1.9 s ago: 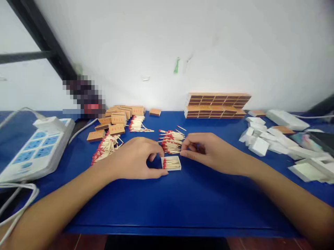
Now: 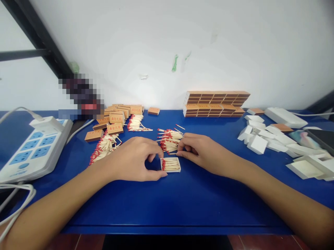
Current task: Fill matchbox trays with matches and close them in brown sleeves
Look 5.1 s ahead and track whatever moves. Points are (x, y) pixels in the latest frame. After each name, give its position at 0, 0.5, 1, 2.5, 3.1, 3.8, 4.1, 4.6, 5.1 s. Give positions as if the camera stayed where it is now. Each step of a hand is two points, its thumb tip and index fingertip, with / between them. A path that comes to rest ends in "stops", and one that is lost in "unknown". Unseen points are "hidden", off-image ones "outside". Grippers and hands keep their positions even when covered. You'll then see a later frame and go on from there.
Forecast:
right hand: (178, 152)/(182, 156) (178, 151)/(178, 153) (178, 152)/(182, 155) (178, 150)/(178, 152) (179, 151)/(183, 153) (175, 160)/(182, 162) (180, 149)/(182, 151) (173, 153)/(178, 155) (171, 154)/(176, 156)

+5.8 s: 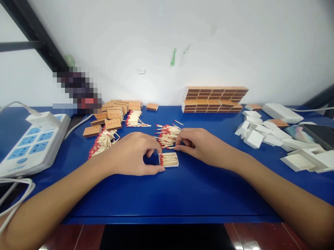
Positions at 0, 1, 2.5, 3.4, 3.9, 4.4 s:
small bunch of red-tipped matches: hidden (177, 140) (182, 143) (180, 143) (170, 153) hidden
right hand: (176, 147)/(180, 150) (184, 140)/(187, 142) (187, 143)/(192, 144) (185, 141)/(190, 145) (177, 150)/(180, 153) (171, 156)/(174, 157)

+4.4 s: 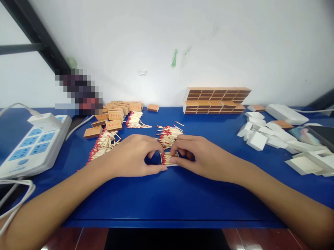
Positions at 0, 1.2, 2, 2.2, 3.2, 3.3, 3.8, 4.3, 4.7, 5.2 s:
red-tipped match: hidden hidden hidden hidden (177, 147) (176, 148) (176, 149) (169, 161) hidden hidden
right hand: (172, 157)/(175, 158) (173, 156)/(178, 159) (185, 142)/(192, 146) (186, 140)/(192, 145) (183, 144)/(187, 147) (182, 147)/(189, 151) (182, 147)/(187, 151) (177, 160)/(180, 163) (173, 148)/(178, 150) (173, 146)/(178, 151)

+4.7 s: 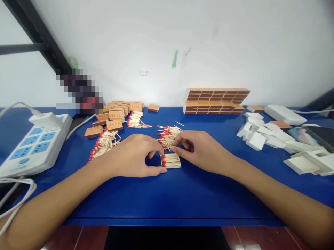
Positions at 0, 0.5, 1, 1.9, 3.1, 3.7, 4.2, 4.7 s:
right hand: (173, 148)/(178, 150) (173, 147)/(178, 151) (183, 150)/(191, 152) (185, 144)/(187, 148) (180, 152)/(184, 154) (175, 156)/(177, 159) (177, 147)/(180, 149) (164, 114)/(165, 109)

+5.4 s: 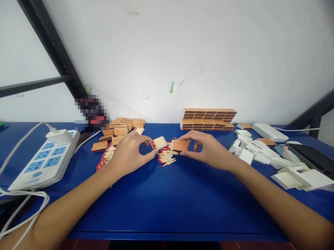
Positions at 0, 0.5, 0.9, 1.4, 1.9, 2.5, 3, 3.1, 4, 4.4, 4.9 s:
white matchbox tray filled with matches: (159, 144) (164, 147) (164, 146) (165, 148) (166, 150) hidden hidden hidden hidden hidden hidden
brown matchbox sleeve: (180, 146) (179, 148) (180, 148) (180, 148) (178, 149) (171, 166) (243, 120) (235, 123) (232, 122) (234, 121) (232, 122)
left hand: (155, 150)/(152, 147) (158, 153)/(158, 147) (160, 151)/(159, 147) (161, 154)/(159, 148) (163, 159)/(162, 148) (167, 187)/(166, 160) (165, 160)/(166, 157) (164, 159)/(165, 156) (189, 124)/(174, 124) (193, 124)/(180, 120) (195, 124)/(182, 121)
right hand: (182, 152)/(179, 141) (181, 155)/(178, 146) (181, 156)/(178, 146) (180, 154)/(178, 145) (179, 157)/(177, 145) (175, 176)/(168, 157) (242, 122)/(246, 118) (237, 125)/(240, 121) (224, 123)/(233, 121) stops

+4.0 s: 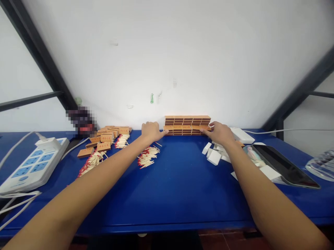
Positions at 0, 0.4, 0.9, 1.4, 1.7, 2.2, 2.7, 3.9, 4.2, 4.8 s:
white matchbox tray: hidden hidden hidden hidden hidden (206, 148) (204, 147) (150, 173) (152, 175) (153, 178)
red-tipped match: hidden hidden hidden hidden hidden hidden hidden hidden (158, 162) (153, 168)
left hand: (168, 131)/(156, 131) (173, 131)/(163, 128) (175, 131)/(164, 128) (178, 133)/(166, 129) (179, 133)/(166, 129) (160, 125)/(154, 122) (138, 149)/(138, 151) (151, 181)/(144, 175) (149, 185)/(147, 180) (147, 185)/(144, 176)
right hand: (201, 130)/(209, 127) (199, 129)/(209, 126) (198, 129)/(208, 127) (192, 130)/(210, 126) (192, 131)/(210, 127) (200, 124)/(207, 125) (199, 150)/(203, 145) (157, 163)/(160, 165) (160, 160)/(166, 162) (157, 167)/(160, 168)

